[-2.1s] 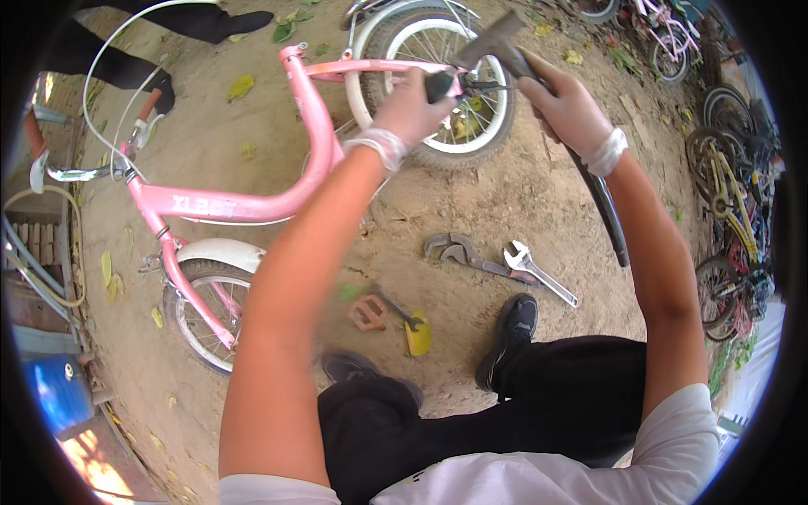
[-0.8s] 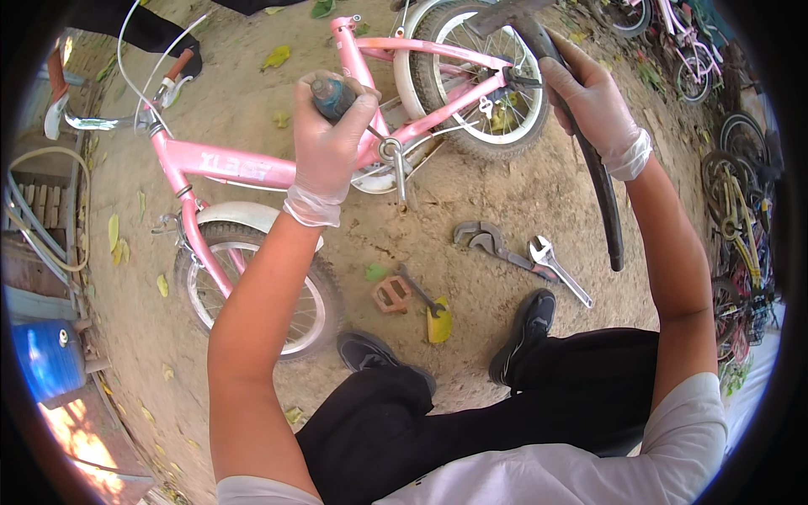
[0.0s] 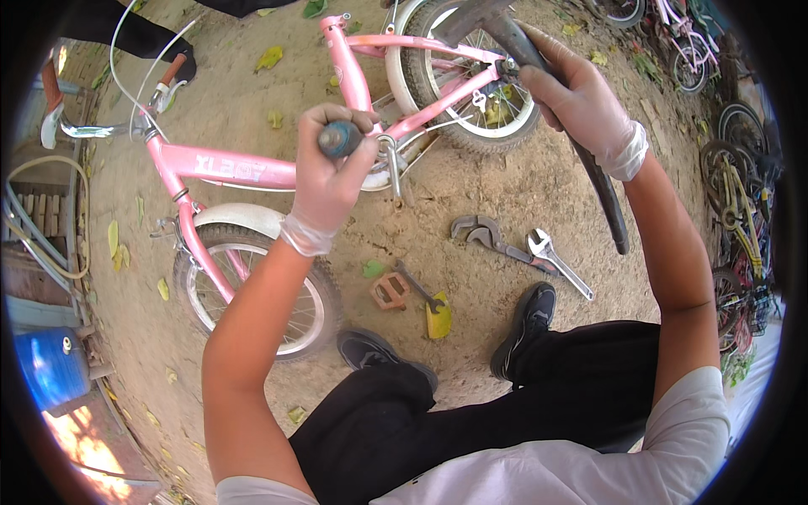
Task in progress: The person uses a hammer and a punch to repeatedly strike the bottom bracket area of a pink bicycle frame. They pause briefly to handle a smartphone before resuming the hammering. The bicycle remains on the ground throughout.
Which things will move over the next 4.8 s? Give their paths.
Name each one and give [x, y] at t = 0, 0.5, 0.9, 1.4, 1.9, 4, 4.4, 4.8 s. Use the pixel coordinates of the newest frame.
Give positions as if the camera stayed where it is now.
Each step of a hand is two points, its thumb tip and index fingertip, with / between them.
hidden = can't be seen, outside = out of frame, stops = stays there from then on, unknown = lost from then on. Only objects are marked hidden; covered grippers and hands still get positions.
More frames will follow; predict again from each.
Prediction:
metal hammer with dark handle: [549, 91] [487, 269] [474, 278] [444, 306] [437, 301] [308, 188] [299, 163] [302, 117]
screwdriver-style punch with dark green handle: [346, 140] [339, 198] [334, 194] [335, 193] [337, 194] hidden hidden [307, 139]
left hand: [372, 142]/[348, 117] [360, 213]/[341, 176] [356, 207]/[335, 172] [359, 203]/[340, 171] [357, 200]/[341, 168] [341, 181]/[333, 152] [334, 173]/[328, 154] [337, 142]/[331, 128]
right hand: [521, 74]/[514, 34] [490, 291]/[448, 240] [478, 303]/[433, 255] [436, 323]/[367, 312] [423, 324]/[360, 305] [362, 188]/[321, 173] [329, 170]/[340, 149] [315, 124]/[337, 113]

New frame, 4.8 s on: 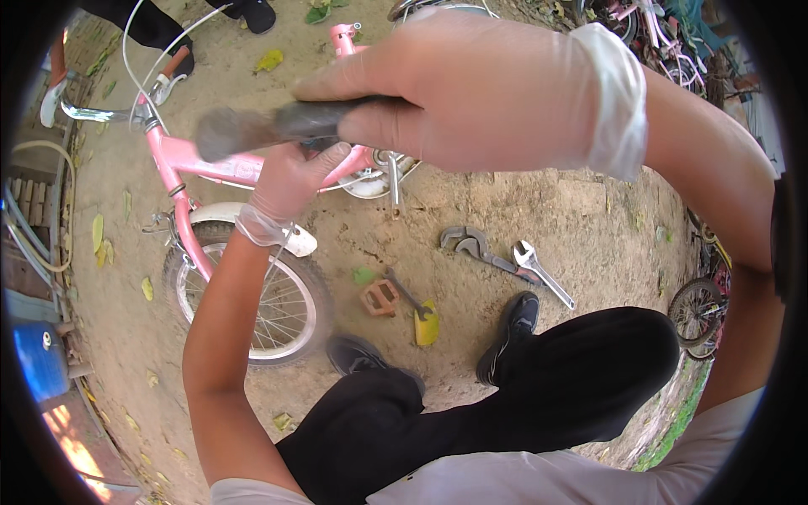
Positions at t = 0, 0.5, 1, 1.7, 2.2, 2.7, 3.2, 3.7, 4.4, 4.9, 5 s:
metal hammer with dark handle: [341, 117] [390, 75] [414, 61] [355, 71] [381, 23] [326, 13] [534, 14] [557, 33] [567, 38] [582, 60] [585, 59]
screwdriver-style punch with dark green handle: [316, 143] [327, 137] [337, 143] [335, 130] [336, 109] [341, 98] [356, 82] [362, 73] [389, 68] [412, 67] [420, 70]
left hand: [346, 147]/[338, 134] [340, 144]/[325, 118] [354, 155]/[346, 134] [347, 141]/[347, 122] [342, 113]/[345, 96] [349, 98]/[348, 85] [366, 83]/[367, 75] [373, 69]/[373, 57] [402, 68]/[405, 68] [420, 79]/[417, 75] [424, 80]/[422, 75]
right hand: [358, 125]/[370, 118] [409, 100]/[369, 76] [416, 92]/[374, 64] [387, 96]/[349, 67] [383, 44]/[346, 19] [383, 37]/[343, 17] outside outside outside [490, 10]/outside [498, 6]/outside

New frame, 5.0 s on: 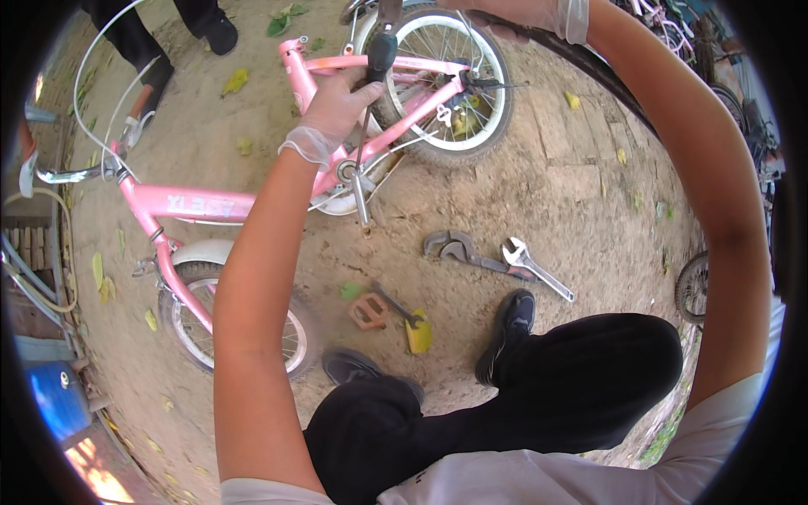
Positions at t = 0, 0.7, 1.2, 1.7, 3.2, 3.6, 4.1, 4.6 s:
metal hammer with dark handle: [549, 42] [546, 62] [516, 100] [532, 222] [540, 224] stops
screwdriver-style punch with dark green handle: [376, 76] [389, 77] [285, 187] [289, 201] [321, 262] [323, 255] [314, 257] [305, 261]
left hand: [380, 87]/[380, 80] [394, 97]/[386, 85] [314, 186]/[298, 170] [315, 196]/[300, 183] [314, 303]/[304, 274] [328, 279]/[315, 258] [312, 276]/[305, 254] [305, 284]/[294, 260]
right hand: outside [488, 29]/[473, 13] [461, 71]/[441, 40] [506, 219]/[509, 206] [325, 213]/[316, 231] [358, 196]/[359, 209] [349, 190]/[340, 217] [351, 190]/[342, 217]

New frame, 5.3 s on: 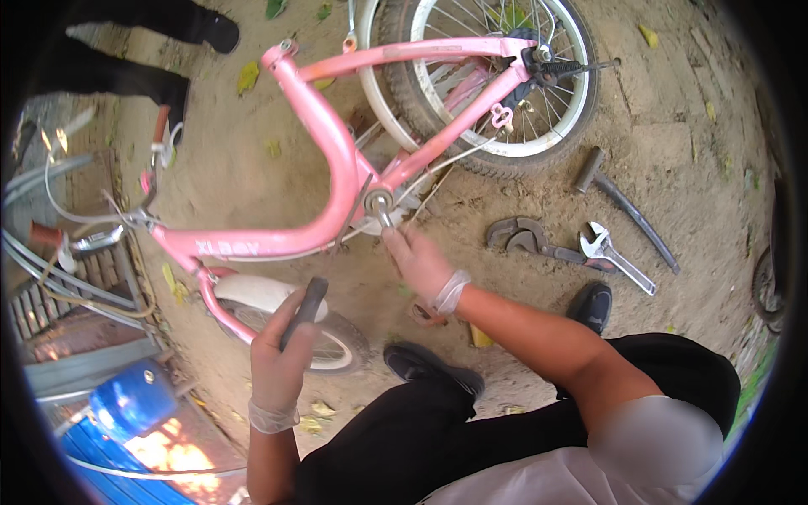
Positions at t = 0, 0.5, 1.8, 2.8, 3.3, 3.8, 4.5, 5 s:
metal hammer with dark handle: [625, 205] [627, 211] [676, 108] [615, 140] [625, 126] [203, 404] [210, 437] [160, 411]
screwdriver-style punch with dark green handle: [313, 297] [307, 333] [336, 313] [328, 315] [329, 305] [312, 292] [318, 283] [287, 249]
left hand: [306, 322]/[301, 286] [306, 362]/[291, 341] [344, 336]/[318, 329] [338, 310]/[318, 304] [339, 300]/[318, 294] [321, 285]/[310, 277] [317, 274]/[306, 263] [300, 253]/[298, 240]
right hand: [383, 230]/[387, 237] [593, 183]/[601, 167] [650, 112]/[650, 96] [611, 197]/[614, 147] [609, 185]/[618, 132] [297, 366]/[172, 299] [235, 399]/[204, 391] [172, 349]/[148, 328]

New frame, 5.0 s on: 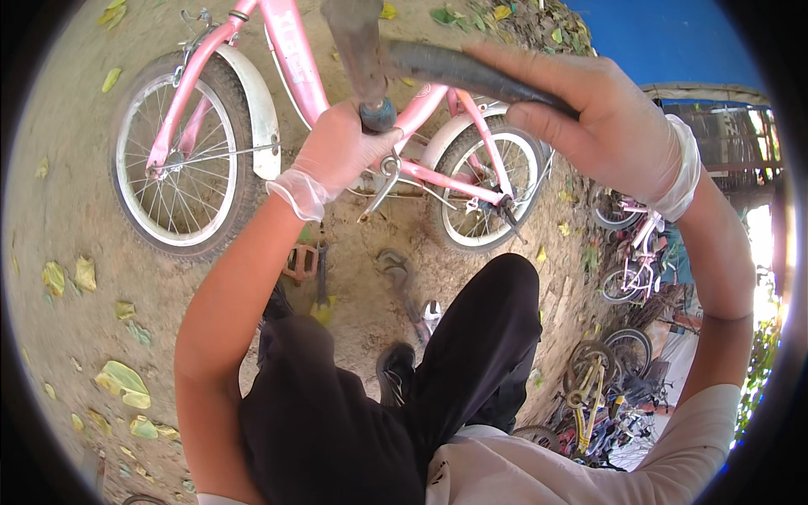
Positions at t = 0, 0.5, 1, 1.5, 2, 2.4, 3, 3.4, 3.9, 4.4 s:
metal hammer with dark handle: [505, 86] [533, 64] [547, 66] [537, 89] [556, 90] [583, 120] [603, 167] [598, 186] [587, 205] [579, 202]
screwdriver-style punch with dark green handle: [379, 120] [393, 105] [410, 98] [408, 112] [422, 102] [441, 101] [461, 126] [464, 122] [467, 128] [461, 132]
left hand: [396, 135]/[386, 126] [411, 124]/[396, 116] [424, 118]/[413, 107] [422, 130]/[411, 117] [432, 125]/[422, 111] [447, 125]/[435, 111] [456, 142]/[449, 129] [460, 138]/[455, 122] [458, 146]/[449, 131] [453, 150]/[448, 134]
right hand: [524, 116]/[475, 51] [538, 97]/[504, 37] [541, 79]/[516, 29] [535, 105]/[505, 53] [554, 103]/[536, 47] [576, 118]/[564, 78] [598, 145]/[594, 118] [593, 175]/[593, 147] [582, 200]/[584, 172] [574, 204]/[578, 174]

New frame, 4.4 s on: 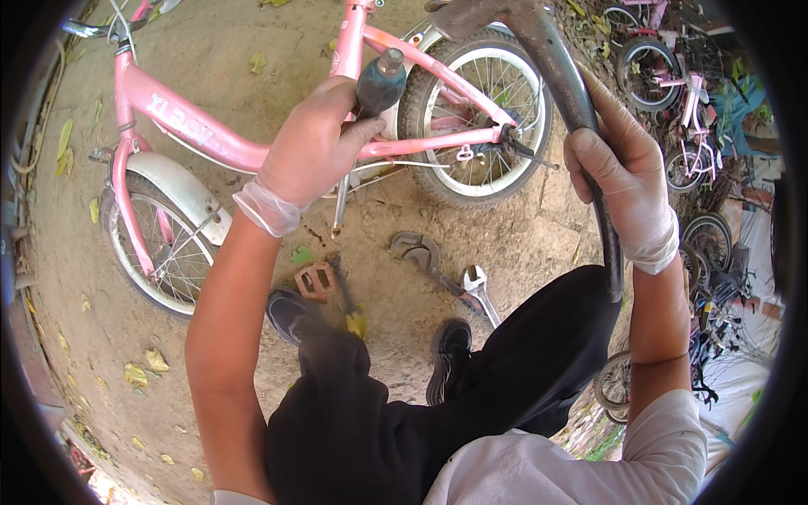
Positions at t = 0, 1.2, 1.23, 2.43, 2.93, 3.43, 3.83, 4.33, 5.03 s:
metal hammer with dark handle: [583, 126] [547, 95] [545, 94] [584, 110] [592, 137] [584, 173] [589, 159] [520, 134] [138, 128]
screwdriver-style punch with dark green handle: [376, 96] [364, 99] [359, 96] [385, 90] [407, 99] [419, 132] [242, 144] [260, 214] [246, 225]
left hand: [376, 125]/[363, 108] [383, 128]/[373, 119] [381, 127]/[370, 119] [391, 120]/[383, 112] [406, 131]/[391, 122] [413, 153]/[400, 140] [292, 138]/[287, 131] [294, 193]/[280, 184] [270, 196]/[268, 188]
right hand: [571, 136]/[568, 79] [542, 124]/[522, 32] [541, 121]/[522, 29] [572, 112]/[563, 49] [578, 134]/[573, 84] [581, 172]/[578, 127] [581, 160]/[579, 116] [505, 142]/[495, 65] [274, 114]/[258, 79]

